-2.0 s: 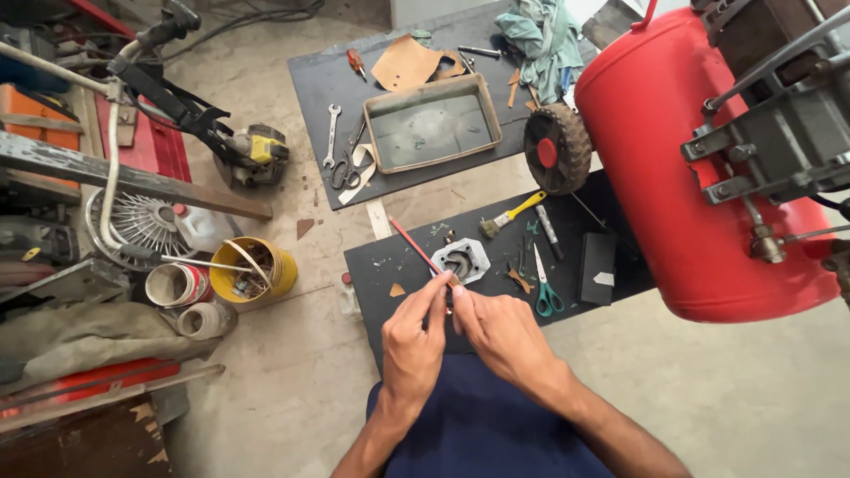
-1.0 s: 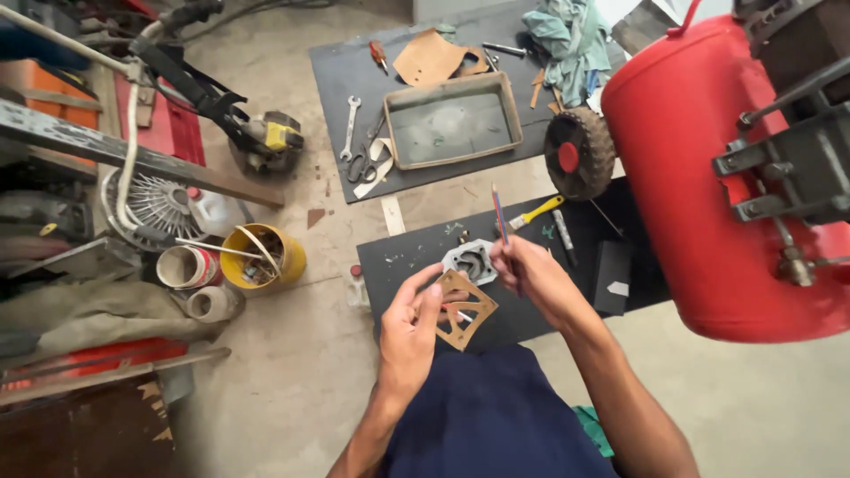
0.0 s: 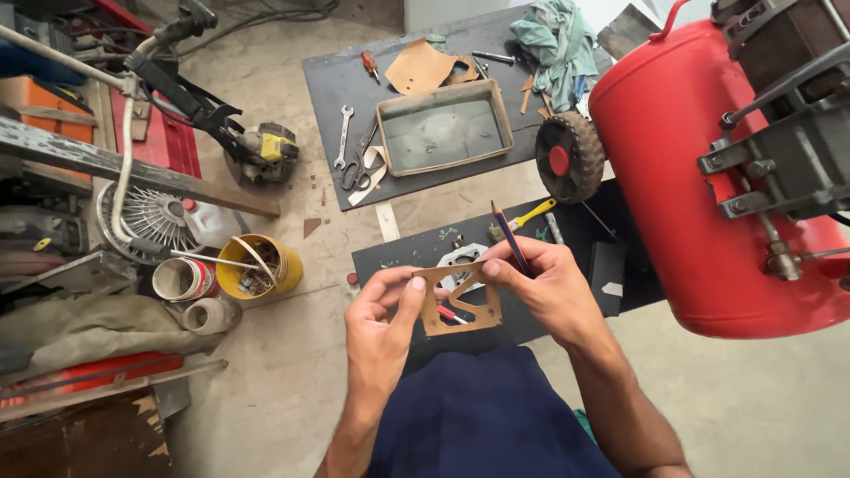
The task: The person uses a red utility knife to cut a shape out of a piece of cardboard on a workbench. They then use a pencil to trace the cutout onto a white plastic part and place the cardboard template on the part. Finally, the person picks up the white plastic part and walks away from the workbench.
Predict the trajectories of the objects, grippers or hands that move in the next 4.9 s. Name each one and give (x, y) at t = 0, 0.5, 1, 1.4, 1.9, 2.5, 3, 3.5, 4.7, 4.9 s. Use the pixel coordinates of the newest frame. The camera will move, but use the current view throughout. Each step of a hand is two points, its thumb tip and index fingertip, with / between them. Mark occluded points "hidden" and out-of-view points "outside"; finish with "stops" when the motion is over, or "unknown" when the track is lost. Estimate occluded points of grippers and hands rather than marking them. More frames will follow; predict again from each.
red and black pencil: (513, 242) (532, 251) (542, 236) (546, 230) (498, 257) (495, 255) (488, 265) (485, 258) (486, 253) (484, 250)
brown cardboard gasket template: (458, 297) (456, 279) (469, 279) (487, 257) (463, 268) (469, 266) (469, 266) (466, 267) stops
left hand: (421, 283)/(422, 279) (415, 292)/(414, 289) (436, 301)/(426, 299) (454, 265)/(446, 254) (444, 261)/(441, 257) (448, 261)/(443, 261) (451, 264)/(447, 260) (459, 287)/(442, 255) (447, 270)/(443, 268) (454, 277)/(442, 264)
right hand: (481, 264)/(479, 270) (497, 291)/(496, 275) (510, 276)/(507, 259) (516, 254)/(518, 247) (484, 273)/(489, 269) (488, 275)/(489, 268) (486, 277)/(486, 265) (485, 276)/(485, 253) (480, 270)/(486, 257) (476, 269)/(477, 256)

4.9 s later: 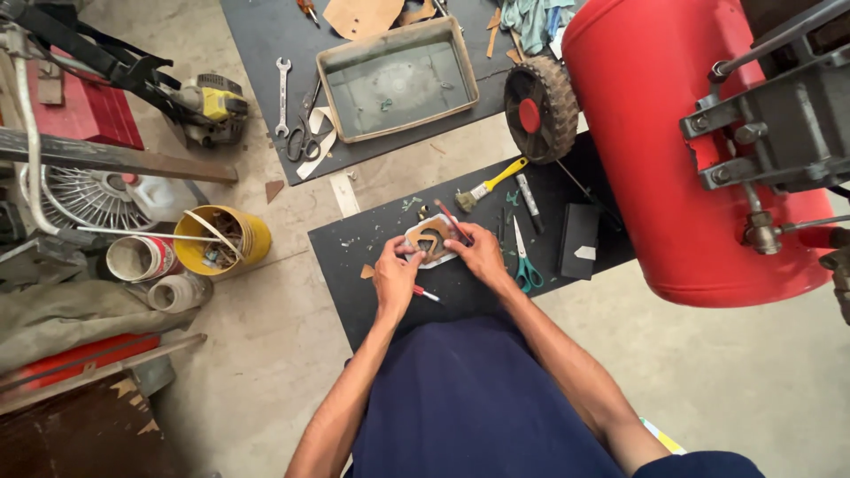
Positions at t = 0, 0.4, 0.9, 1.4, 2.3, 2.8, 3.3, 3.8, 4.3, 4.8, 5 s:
red and black pencil: (453, 220) (456, 222) (451, 219) (445, 231) (444, 229) (440, 219) (441, 219) (441, 220) (455, 209) (458, 201) (455, 202)
left hand: (421, 253)/(408, 240) (413, 258)/(418, 256) (423, 261)/(415, 237) (425, 267)/(413, 238) (427, 260)/(409, 233) (421, 259)/(407, 233) (427, 259)/(407, 233) (426, 260)/(408, 227) (425, 257)/(417, 236) (423, 257)/(415, 243) (422, 258)/(414, 243)
right hand: (445, 242)/(445, 227) (454, 236)/(451, 225) (450, 237)/(447, 220) (452, 247)/(443, 228) (446, 247)/(441, 224) (435, 242)/(439, 222) (435, 242)/(440, 223) (434, 241)/(440, 223) (443, 228)/(454, 219) (439, 224)/(459, 223) (440, 221)/(460, 219)

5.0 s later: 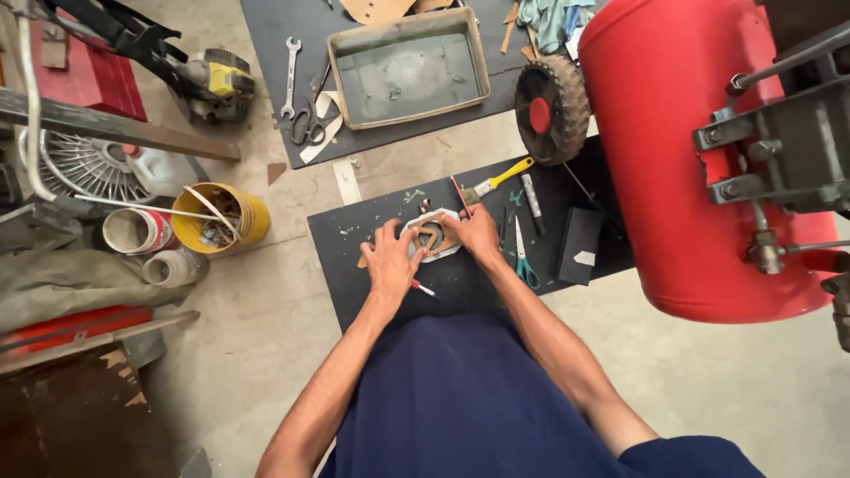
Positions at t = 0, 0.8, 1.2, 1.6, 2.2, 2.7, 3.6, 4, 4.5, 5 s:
red and black pencil: (461, 198) (543, 237) (519, 233) (483, 243) (473, 243) (461, 242) (486, 210) (467, 214) (454, 218) (487, 197)
left hand: (424, 252)/(417, 236) (444, 251)/(450, 237) (444, 255)/(453, 248) (442, 255)/(452, 251) (441, 256)/(452, 250) (444, 257)/(452, 249) (442, 266)/(453, 249) stops
right hand: (445, 216)/(465, 216) (542, 225)/(540, 213) (511, 232)/(505, 231) (474, 243)/(471, 241) (462, 242)/(463, 243) (452, 243)/(453, 243) (479, 211)/(475, 207) (464, 217)/(457, 215) (458, 224)/(443, 221) (479, 201)/(480, 201)

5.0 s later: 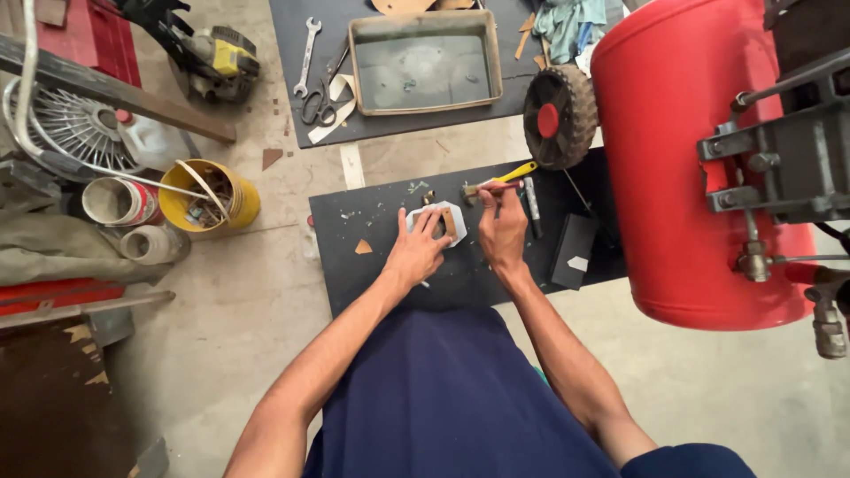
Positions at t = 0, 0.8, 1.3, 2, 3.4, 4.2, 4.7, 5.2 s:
red and black pencil: (493, 187) (440, 217) (423, 222) (452, 229) (530, 189) (497, 225) (497, 213) (501, 223)
brown cardboard gasket template: (441, 224) (430, 232) (426, 234) (434, 228) stops
left hand: (440, 256)/(450, 240) (420, 251)/(414, 219) (423, 249)/(414, 219) (424, 252)/(419, 219) (422, 250)/(420, 221) (432, 242)/(417, 239) (425, 240)/(413, 236) (412, 234)/(405, 230)
right hand: (485, 190)/(486, 191) (429, 218)/(431, 214) (421, 222)/(416, 218) (440, 230)/(442, 225) (494, 194)/(495, 195) (502, 238)/(509, 232) (498, 228)/(505, 223) (467, 226)/(471, 221)

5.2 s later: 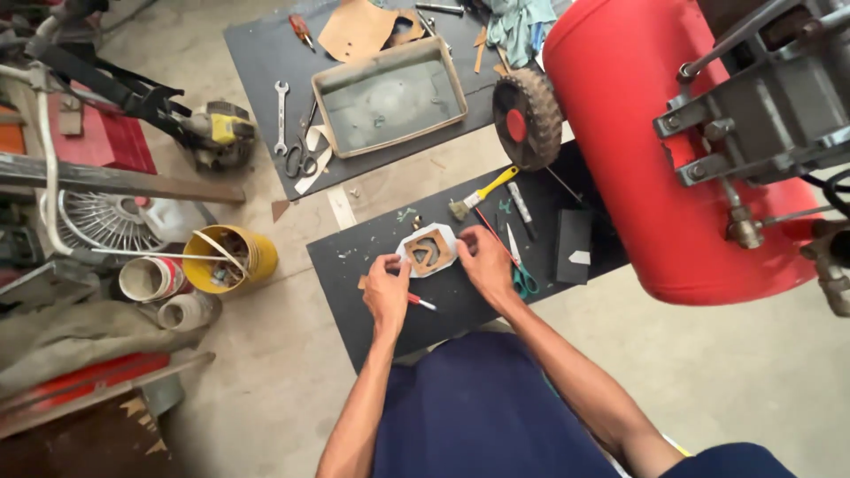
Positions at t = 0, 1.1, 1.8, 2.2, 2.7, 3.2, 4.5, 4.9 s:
brown cardboard gasket template: (426, 252) (422, 243) (374, 261) stops
whitish-grey cylinder head part: (428, 251) (428, 251) (428, 251) (428, 251) (425, 249) (427, 251) (509, 363) (574, 343)
left hand: (406, 261)/(399, 259) (401, 256)/(396, 253) (358, 289)/(351, 289) (333, 326)/(324, 324) (225, 395)/(216, 389) (206, 397)/(196, 390) (289, 308)/(291, 296) (426, 295)/(423, 284)
right hand: (457, 243)/(461, 237) (475, 265)/(472, 259) (469, 244)/(470, 234) (425, 261)/(462, 224) (396, 271)/(442, 235) (394, 273)/(449, 228) (474, 368)/(546, 371) (550, 363)/(609, 329)

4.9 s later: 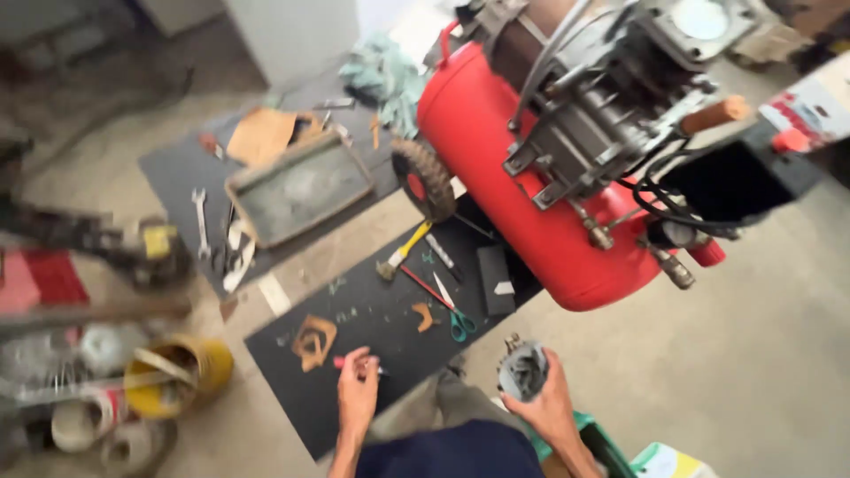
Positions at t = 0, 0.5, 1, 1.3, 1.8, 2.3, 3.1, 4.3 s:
whitish-grey cylinder head part: (523, 370) (449, 366) (431, 349) (496, 339) (612, 358) (632, 159) (549, 54) outside
left hand: (373, 360)/(368, 350) (442, 358)/(441, 343) (433, 338)/(424, 332) (504, 327)/(488, 331) (618, 345)/(607, 355) (641, 145)/(622, 155) (548, 52)/(539, 62) (458, 27)/(441, 54)
right hand: (504, 397)/(547, 348) (452, 410)/(449, 335) (556, 350)/(542, 334) (678, 291)/(664, 283) (738, 168)/(723, 162) (713, 57)/(701, 59) outside/(507, 1) outside

